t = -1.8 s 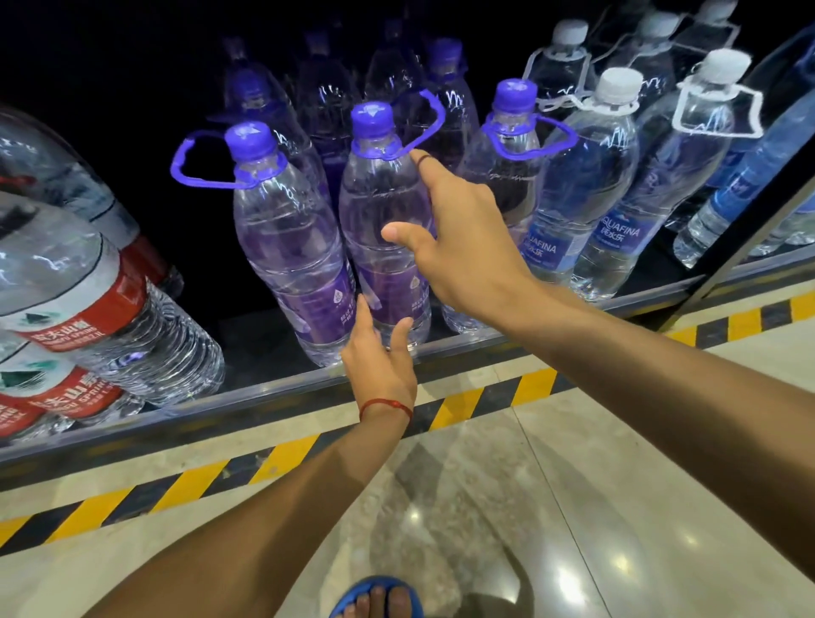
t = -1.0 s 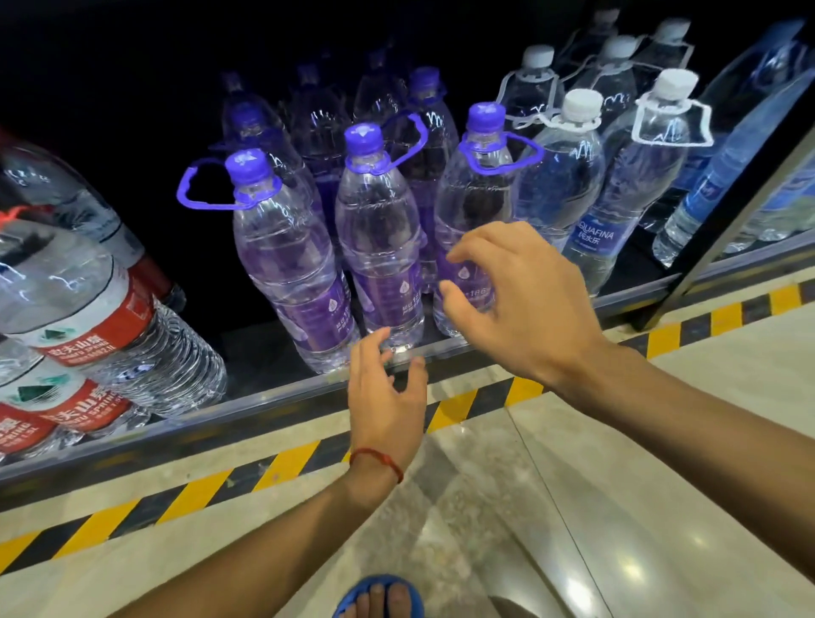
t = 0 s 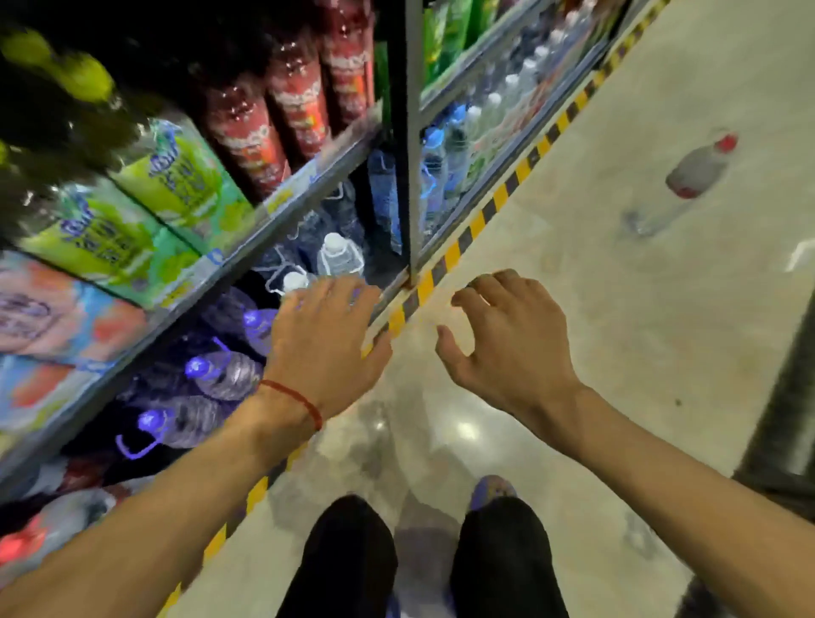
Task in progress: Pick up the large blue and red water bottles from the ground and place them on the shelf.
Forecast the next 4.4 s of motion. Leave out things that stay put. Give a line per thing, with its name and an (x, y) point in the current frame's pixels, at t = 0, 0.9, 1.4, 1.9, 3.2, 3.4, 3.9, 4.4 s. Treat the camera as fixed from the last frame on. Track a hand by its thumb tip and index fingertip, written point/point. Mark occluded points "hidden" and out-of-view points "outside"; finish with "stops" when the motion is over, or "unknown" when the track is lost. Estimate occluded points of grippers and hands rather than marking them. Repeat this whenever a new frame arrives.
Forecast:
large water bottle with blue label and white cap: hidden (736, 558) (736, 558) (736, 558) (728, 557) (732, 563) outside outside
left hand: (384, 331)/(368, 302) outside outside outside (677, 506)/(710, 505) (680, 518)/(728, 525) (654, 567)/(724, 598) (652, 585)/(698, 598)
right hand: (450, 326)/(472, 314) outside unknown

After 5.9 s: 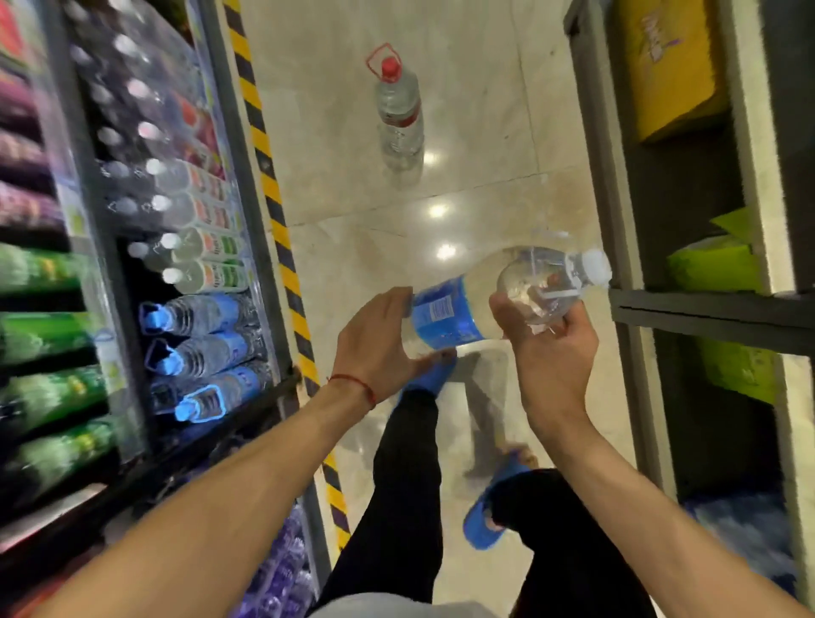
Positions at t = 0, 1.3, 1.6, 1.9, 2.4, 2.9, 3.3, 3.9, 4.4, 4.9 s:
large water bottle with blue label and white cap: (490, 301) outside outside outside (301, 458) (307, 422) (284, 446) (240, 450) (241, 441) (229, 448)
left hand: (451, 351)/(413, 299) outside outside (335, 613)/(269, 611) (341, 470)/(303, 473) (337, 431)/(313, 437) (321, 436)/(294, 450) (278, 424)/(248, 441) (272, 415)/(243, 438) (264, 418)/(240, 438)
right hand: (499, 304)/(524, 288) outside outside outside (293, 467)/(289, 446) (303, 423)/(300, 414) (294, 461)/(275, 443) (265, 478)/(232, 458) (265, 465)/(230, 452) (249, 473)/(221, 457)

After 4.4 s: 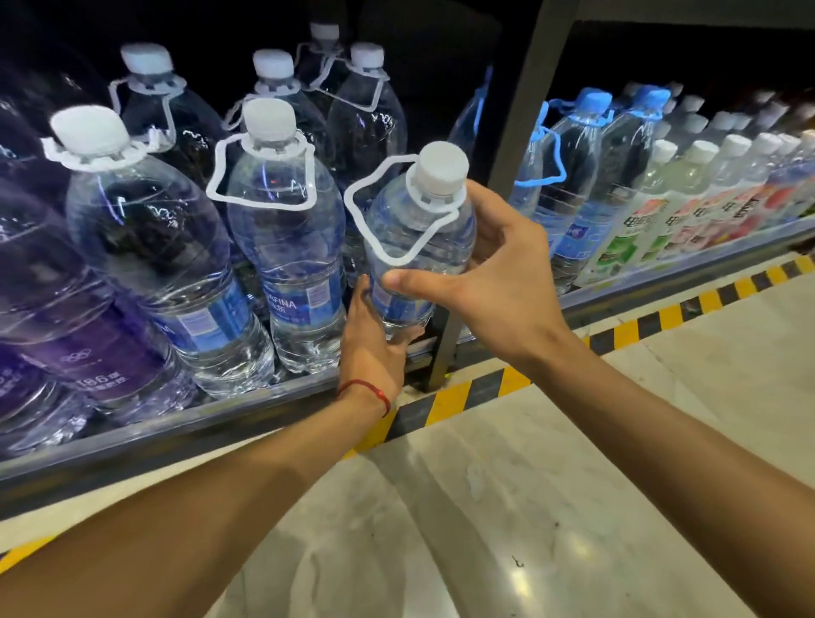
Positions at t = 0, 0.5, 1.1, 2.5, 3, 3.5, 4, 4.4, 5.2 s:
large water bottle with blue label and white cap: (415, 245) (400, 224) (394, 219) (412, 210) stops
left hand: (416, 327)/(366, 280) (409, 312)/(366, 276) (400, 312)/(351, 277) (393, 362)/(380, 334) (635, 307)/(613, 273) unknown
right hand: (395, 277)/(435, 198) (375, 241)/(416, 186) (401, 220)/(430, 159) (454, 326)/(471, 301) outside unknown

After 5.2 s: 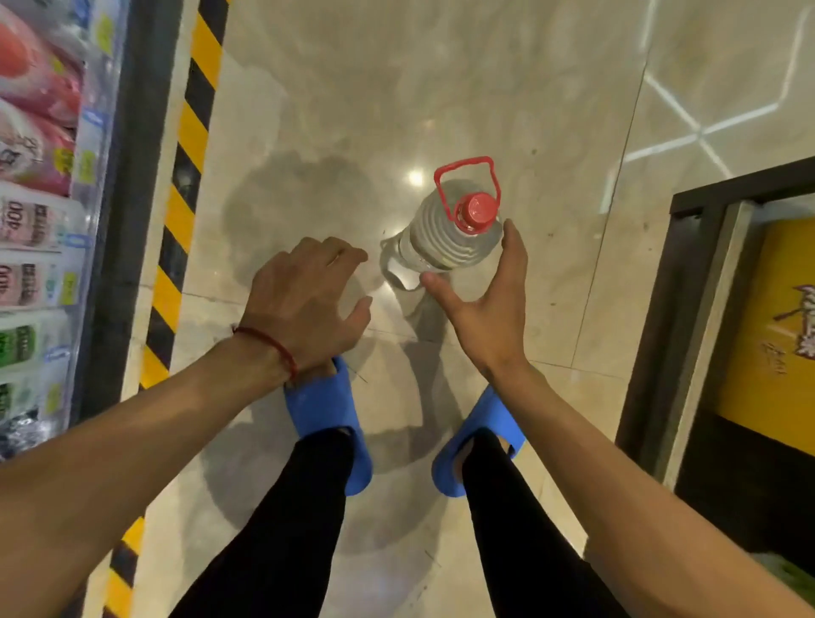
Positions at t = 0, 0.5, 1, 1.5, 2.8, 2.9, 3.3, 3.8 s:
large water bottle with red label and red cap: (442, 237) (464, 227) (550, 238) (554, 252) hidden hidden hidden hidden
left hand: (365, 301)/(356, 263) (395, 290)/(385, 240) (498, 276)/(503, 190) (502, 269)/(507, 230) unknown
right hand: (426, 268)/(506, 224) (447, 240)/(508, 201) (582, 237)/(582, 232) (591, 240)/(584, 243) unknown

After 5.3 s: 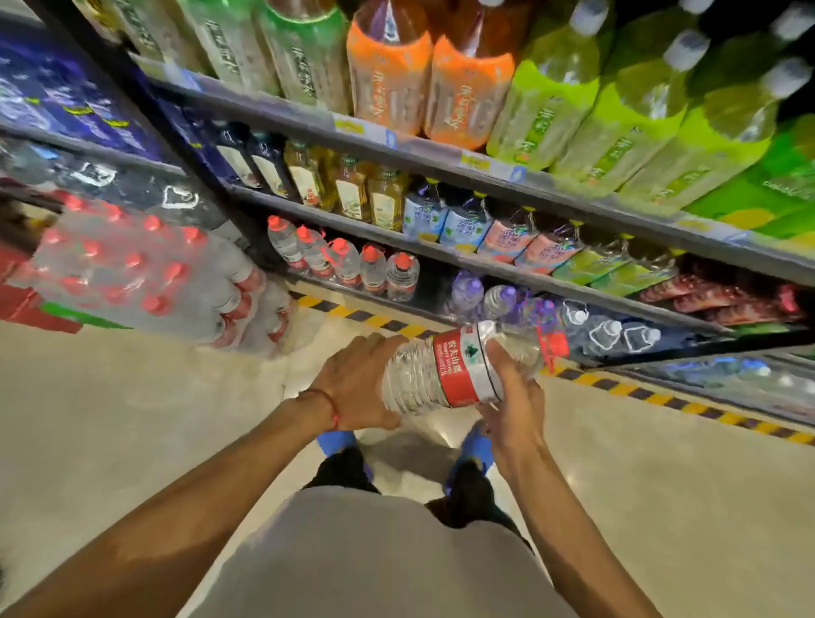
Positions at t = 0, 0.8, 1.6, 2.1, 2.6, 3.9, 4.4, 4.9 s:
large water bottle with red label and red cap: (465, 366) (428, 415) (419, 375) (424, 353) (427, 340) (429, 305) (433, 302) (435, 296)
left hand: (405, 423)/(404, 342) (381, 441)/(391, 389) (394, 391)/(402, 367) (405, 374)/(409, 345) (412, 360)/(412, 332) (428, 323)/(423, 301) (432, 315)/(426, 296) (434, 312)/(425, 291)
right hand: (482, 345)/(488, 343) (445, 403)/(449, 402) (429, 368)/(431, 370) (427, 349)/(434, 344) (421, 343)/(442, 330) (421, 321)/(431, 299) (423, 318)/(434, 293) (429, 312)/(441, 289)

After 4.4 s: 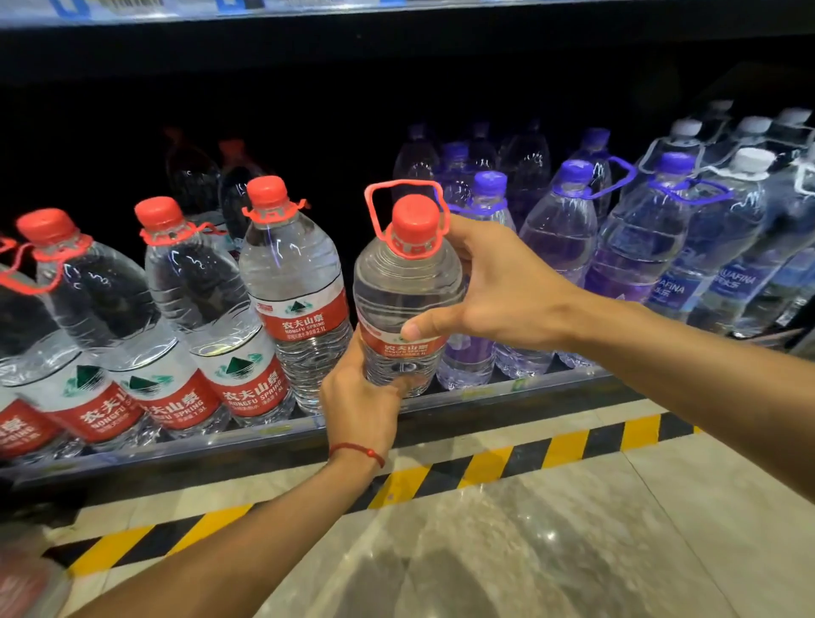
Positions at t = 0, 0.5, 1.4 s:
large water bottle with red label and red cap: (407, 301) (406, 295) (390, 293)
left hand: (426, 367)/(387, 327) (425, 364)/(379, 324) (399, 364)/(356, 347)
right hand: (403, 326)/(397, 242) (410, 317)/(411, 232) (392, 299)/(398, 233)

